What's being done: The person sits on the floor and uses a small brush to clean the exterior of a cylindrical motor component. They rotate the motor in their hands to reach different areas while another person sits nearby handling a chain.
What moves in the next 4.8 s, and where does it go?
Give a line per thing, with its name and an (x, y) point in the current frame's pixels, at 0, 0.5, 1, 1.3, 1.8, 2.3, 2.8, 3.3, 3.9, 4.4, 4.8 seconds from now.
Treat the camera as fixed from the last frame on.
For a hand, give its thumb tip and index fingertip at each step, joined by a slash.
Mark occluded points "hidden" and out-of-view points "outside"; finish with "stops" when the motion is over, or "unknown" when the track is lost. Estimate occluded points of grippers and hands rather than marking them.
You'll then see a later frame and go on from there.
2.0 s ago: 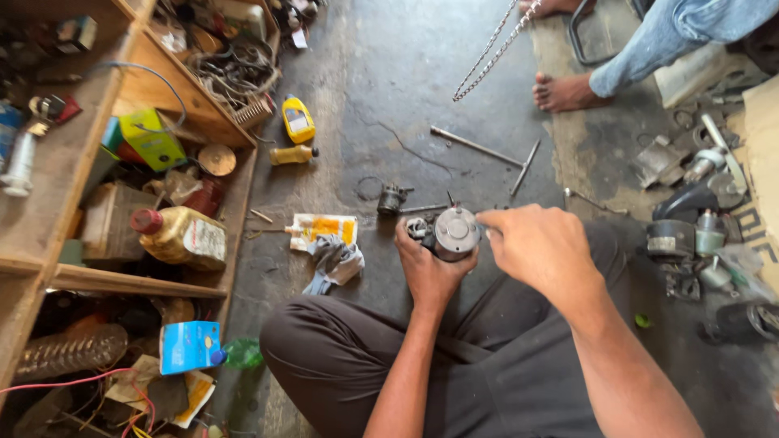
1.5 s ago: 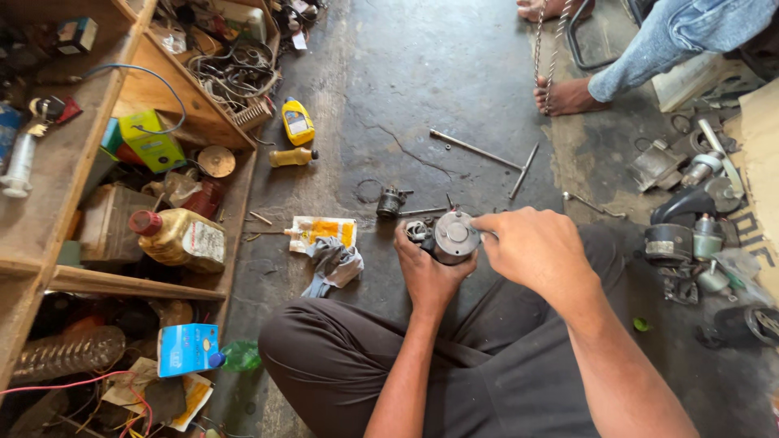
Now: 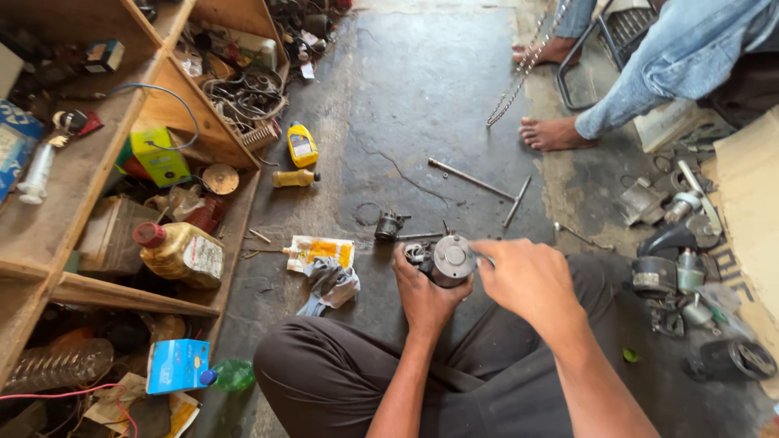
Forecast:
small flat blue scrubbing tool: (483, 259) (481, 254) (485, 260) (488, 264) (481, 256) (482, 263) (481, 260) (479, 258) (482, 258) (481, 259) (476, 284)
right hand: (482, 262)/(475, 245) (478, 259)/(473, 245) (480, 262)/(476, 247) (482, 263)/(477, 249) (480, 262)/(481, 250) (478, 265)/(479, 253) (483, 266)/(480, 250) (482, 264)/(479, 248) (486, 263)/(482, 247) (486, 265)/(480, 247) (486, 282)/(486, 279)

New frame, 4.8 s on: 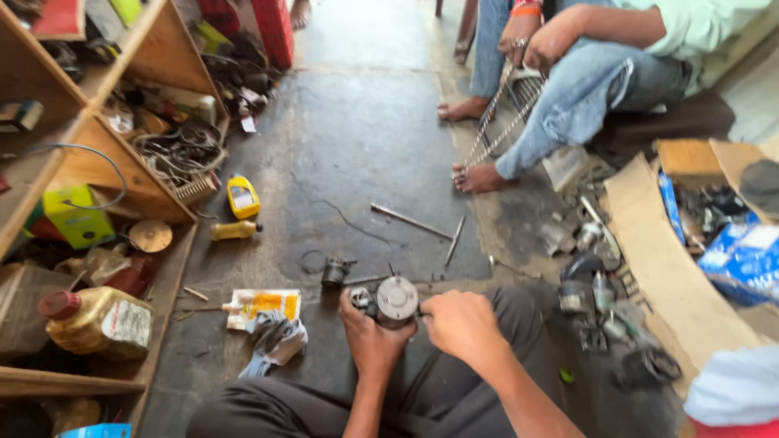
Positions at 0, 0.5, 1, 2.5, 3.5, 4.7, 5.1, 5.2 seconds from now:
cylindrical starter motor with silver end cap: (392, 302) (415, 286) (382, 300) (393, 293) (395, 295) (394, 298) (395, 290) (395, 290)
small flat blue scrubbing tool: (421, 313) (468, 286) (423, 296) (433, 288) (453, 310) (431, 295) (420, 293) (419, 294)
left hand: (412, 318)/(345, 288) (436, 298)/(370, 270) (405, 310)/(337, 286) (418, 306)/(347, 281) stops
right hand: (430, 310)/(430, 307) (461, 289)/(461, 276) (413, 300)/(412, 286) (426, 293)/(423, 279) (439, 314)/(441, 301) (426, 299)/(423, 281) (423, 307)/(424, 286) (423, 308)/(425, 287)

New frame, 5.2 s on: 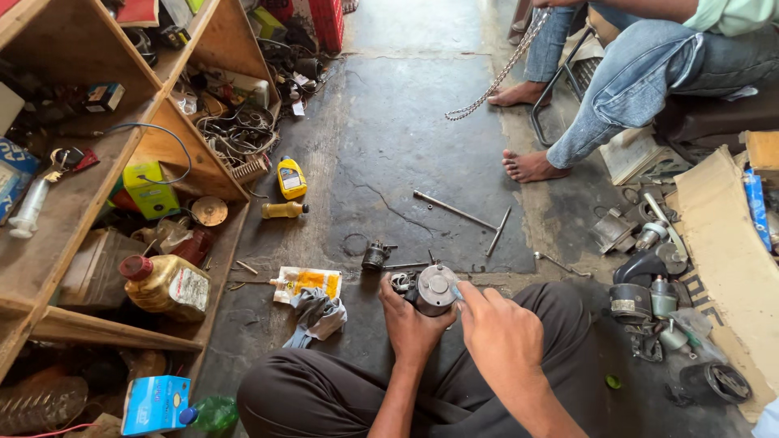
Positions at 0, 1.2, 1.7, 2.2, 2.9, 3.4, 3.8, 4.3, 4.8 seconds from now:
small flat blue scrubbing tool: (456, 293) hidden (458, 292) (462, 293) (466, 295) (446, 290) (443, 293) (475, 263) (452, 295)
right hand: (460, 306)/(463, 286) (464, 310)/(463, 288) (461, 309)/(459, 285) (460, 300)/(459, 282) (455, 296)/(455, 280) (444, 296)/(442, 279) (442, 300)/(438, 286) (469, 278)/(491, 241) (447, 301)/(444, 278)

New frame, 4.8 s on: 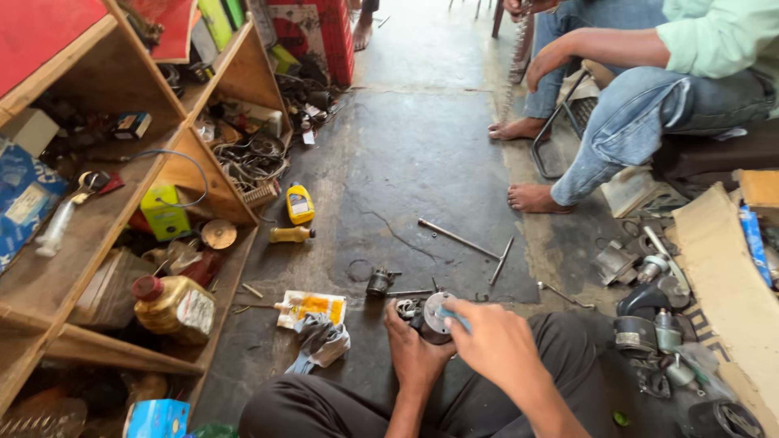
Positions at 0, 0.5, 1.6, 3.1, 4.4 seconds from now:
left hand: (461, 333)/(391, 301) (456, 333)/(390, 301) (459, 331)/(411, 302) (454, 329)/(389, 299) (458, 332)/(392, 300)

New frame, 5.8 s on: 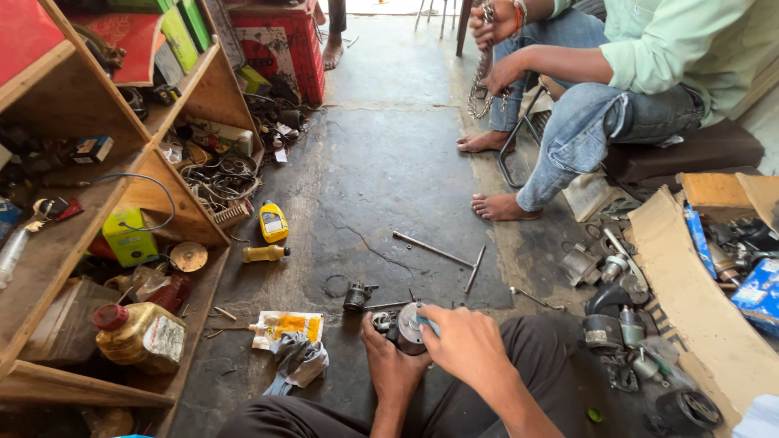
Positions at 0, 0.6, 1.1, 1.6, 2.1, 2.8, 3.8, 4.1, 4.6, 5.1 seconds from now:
small flat blue scrubbing tool: (427, 322) (444, 328) (435, 330) (436, 333) (430, 333) (435, 332) (434, 324) (432, 327) (430, 338) (418, 345)
left hand: (440, 344)/(366, 313) (434, 339)/(364, 313) (438, 341)/(366, 312) (438, 340)/(366, 311) (435, 342)/(366, 312) (436, 342)/(366, 314) (441, 341)/(368, 313) (436, 344)/(362, 313) (434, 342)/(364, 313) (420, 339)/(365, 311)
right hand: (423, 328)/(423, 314) (441, 333)/(437, 317) (430, 336)/(427, 316) (430, 338)/(427, 321) (426, 338)/(425, 322) (428, 338)/(427, 324) (428, 328)/(432, 316) (427, 334)/(432, 322) (426, 343)/(427, 328) (411, 351)/(410, 331)

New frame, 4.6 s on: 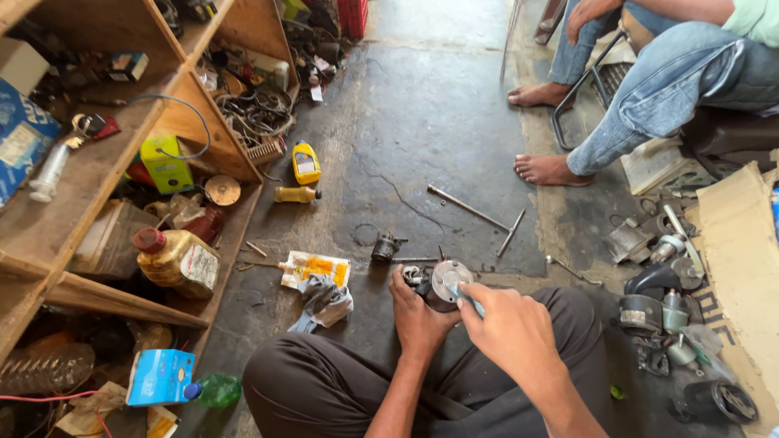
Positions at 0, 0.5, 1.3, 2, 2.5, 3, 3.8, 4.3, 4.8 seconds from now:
cylindrical starter motor with silver end cap: (444, 285) (447, 283) (445, 283) (408, 280) (437, 283) (445, 297) (444, 287) stops
small flat blue scrubbing tool: (467, 299) (455, 305) (448, 297) hidden hidden (479, 321) (451, 310) stops
left hand: (466, 304)/(397, 267) (451, 299)/(398, 265) (452, 299)/(398, 265) (433, 295)/(365, 264) (459, 301)/(389, 261) (457, 325)/(397, 272) (456, 312)/(400, 274) stops
right hand: (463, 304)/(465, 289) (447, 310)/(447, 290) (448, 308)/(446, 291) (455, 414)/(433, 405) (456, 408)/(424, 386) (461, 324)/(462, 290) (447, 316)/(448, 298) (448, 314)/(448, 297) (444, 308)/(444, 293)

